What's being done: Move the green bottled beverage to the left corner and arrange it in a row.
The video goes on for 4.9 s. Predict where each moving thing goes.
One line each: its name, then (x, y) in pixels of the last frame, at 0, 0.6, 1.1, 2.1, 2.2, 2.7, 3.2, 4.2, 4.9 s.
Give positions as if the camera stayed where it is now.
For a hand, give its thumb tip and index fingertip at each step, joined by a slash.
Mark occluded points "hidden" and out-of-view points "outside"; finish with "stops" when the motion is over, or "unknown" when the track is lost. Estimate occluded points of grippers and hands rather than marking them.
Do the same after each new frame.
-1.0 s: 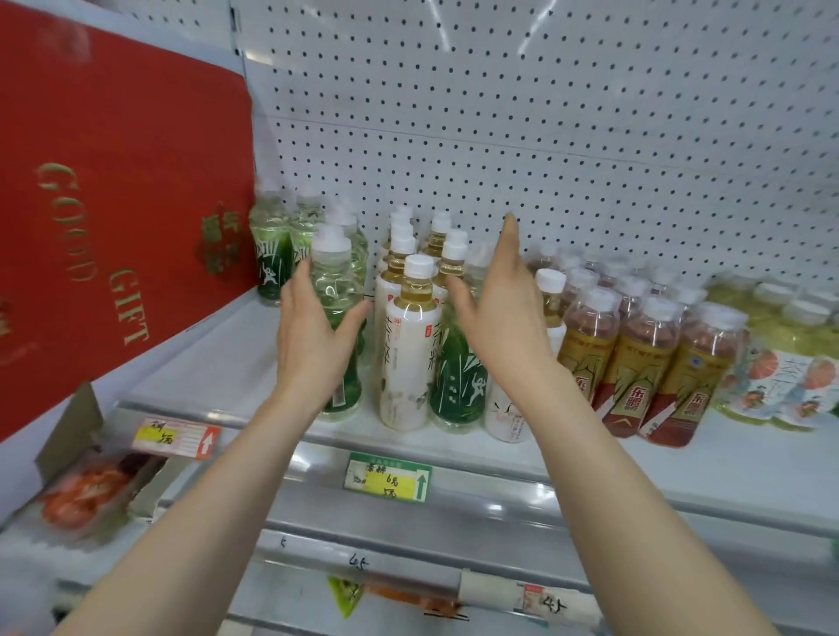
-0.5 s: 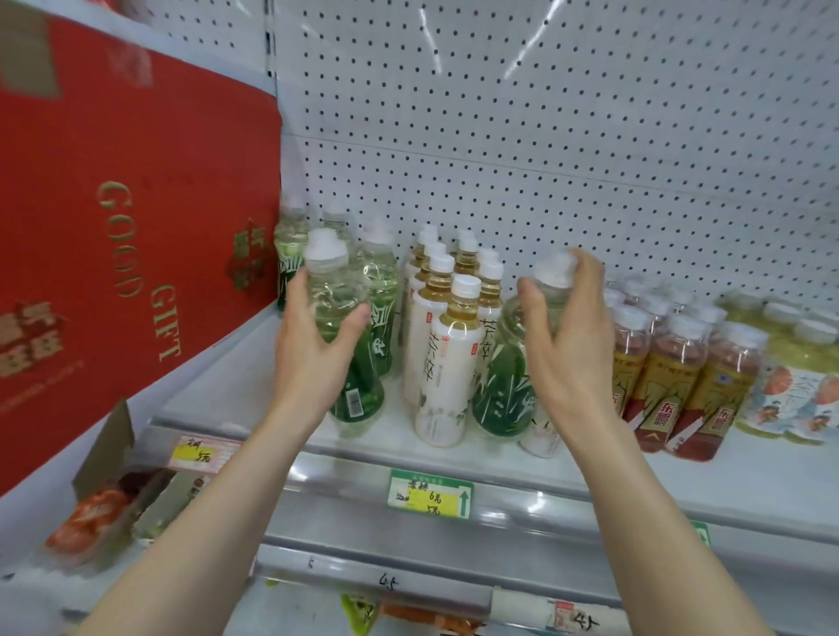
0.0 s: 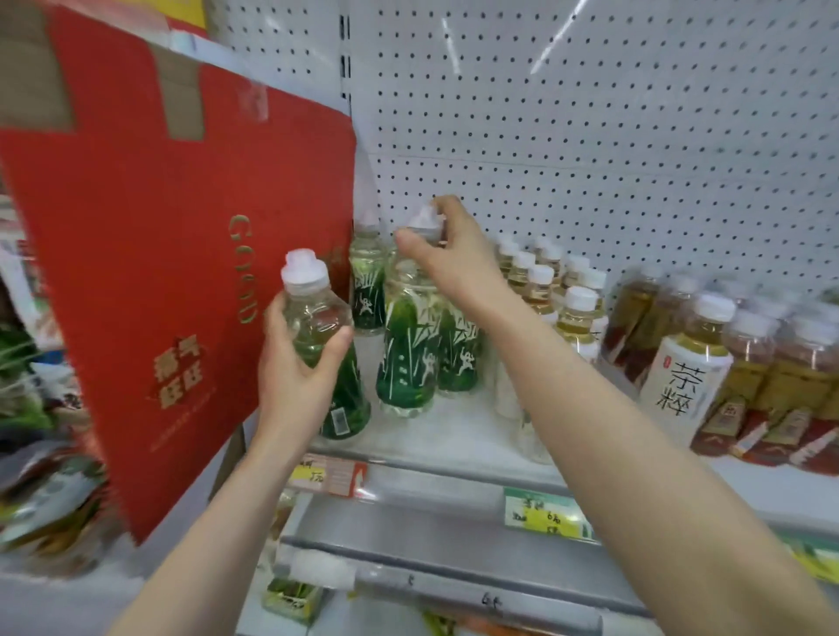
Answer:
green sports drink bottle: (325, 351) (322, 332) (333, 327) (345, 314) (351, 310) (358, 305) (360, 312) (349, 302) (349, 302)
green sports drink bottle: (412, 321) (362, 285) (372, 254) stops
green sports drink bottle: (458, 334) (458, 334) (456, 334) (404, 266) stops
green sports drink bottle: hidden (423, 261) (423, 261) (441, 296) (440, 296) (405, 306) (407, 310) (400, 307) (400, 307)
white-label tea bottle: (564, 367) (564, 367) (564, 367) (564, 367) (564, 367) (564, 367) (564, 367) (558, 374) (523, 374)
white-label tea bottle: (684, 380) (684, 380) (684, 380) (684, 380) (684, 380) (684, 380) (684, 380) (674, 384) (595, 379)
left hand: (347, 332)/(300, 284) (341, 312)/(302, 267) (357, 306)/(320, 263) (362, 306)/(329, 271) (363, 301)/(333, 265) (374, 316)/(332, 290) (367, 325)/(342, 291) (577, 394)/(534, 324) (544, 391)/(506, 333)
right hand: (395, 227)/(422, 200) (352, 237)/(367, 224) (442, 271)/(459, 241) (434, 254)/(450, 223) (438, 254)/(446, 223) (388, 283)/(420, 259) (392, 278)/(423, 258) (672, 337)/(730, 328) (603, 337)/(607, 321)

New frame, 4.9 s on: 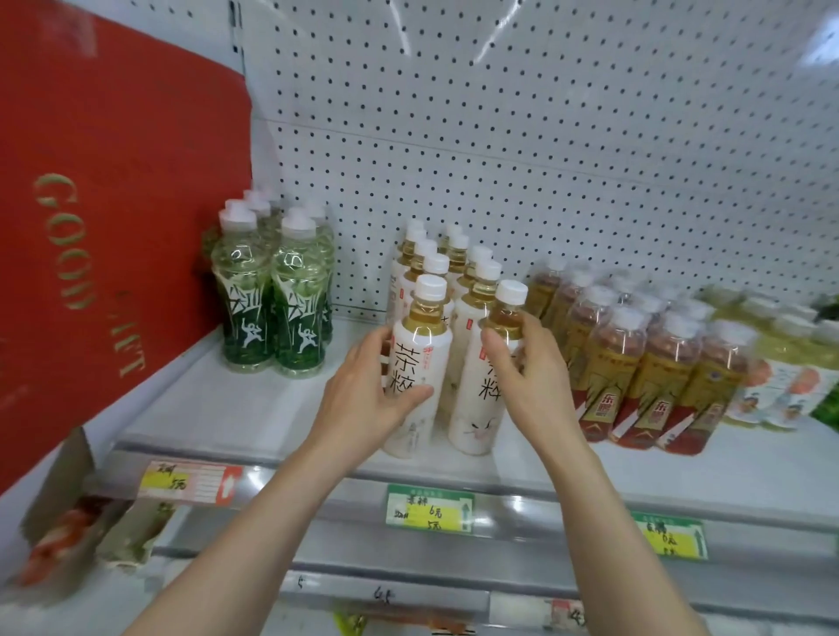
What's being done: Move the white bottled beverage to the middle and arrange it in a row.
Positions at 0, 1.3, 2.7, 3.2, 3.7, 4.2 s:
white-label tea bottle: (417, 367) (419, 357) (403, 367) (403, 367) (403, 367) (395, 362)
white-label tea bottle: (488, 371) (478, 369) (461, 373) (461, 373) (461, 373) (450, 370)
white-label tea bottle: (414, 302) (414, 302) (414, 302) (414, 302) (387, 312) (387, 291)
white-label tea bottle: (469, 328) (469, 328) (469, 328) (469, 328) (445, 309) (441, 299)
white-label tea bottle: (410, 282) (410, 282) (410, 282) (392, 277) (391, 265) (391, 265)
white-label tea bottle: (465, 291) (465, 291) (465, 291) (440, 283) (439, 274) (439, 274)
left hand: (432, 385)/(399, 324) (446, 375)/(411, 292) (406, 230)/(408, 216) (410, 250)/(407, 232) (407, 269)/(409, 244) (424, 305)/(411, 275)
right hand: (490, 330)/(498, 313) (538, 297)/(510, 289) (464, 250)/(467, 247) (440, 254)/(448, 249) (457, 243)/(460, 249) (442, 293)/(456, 285)

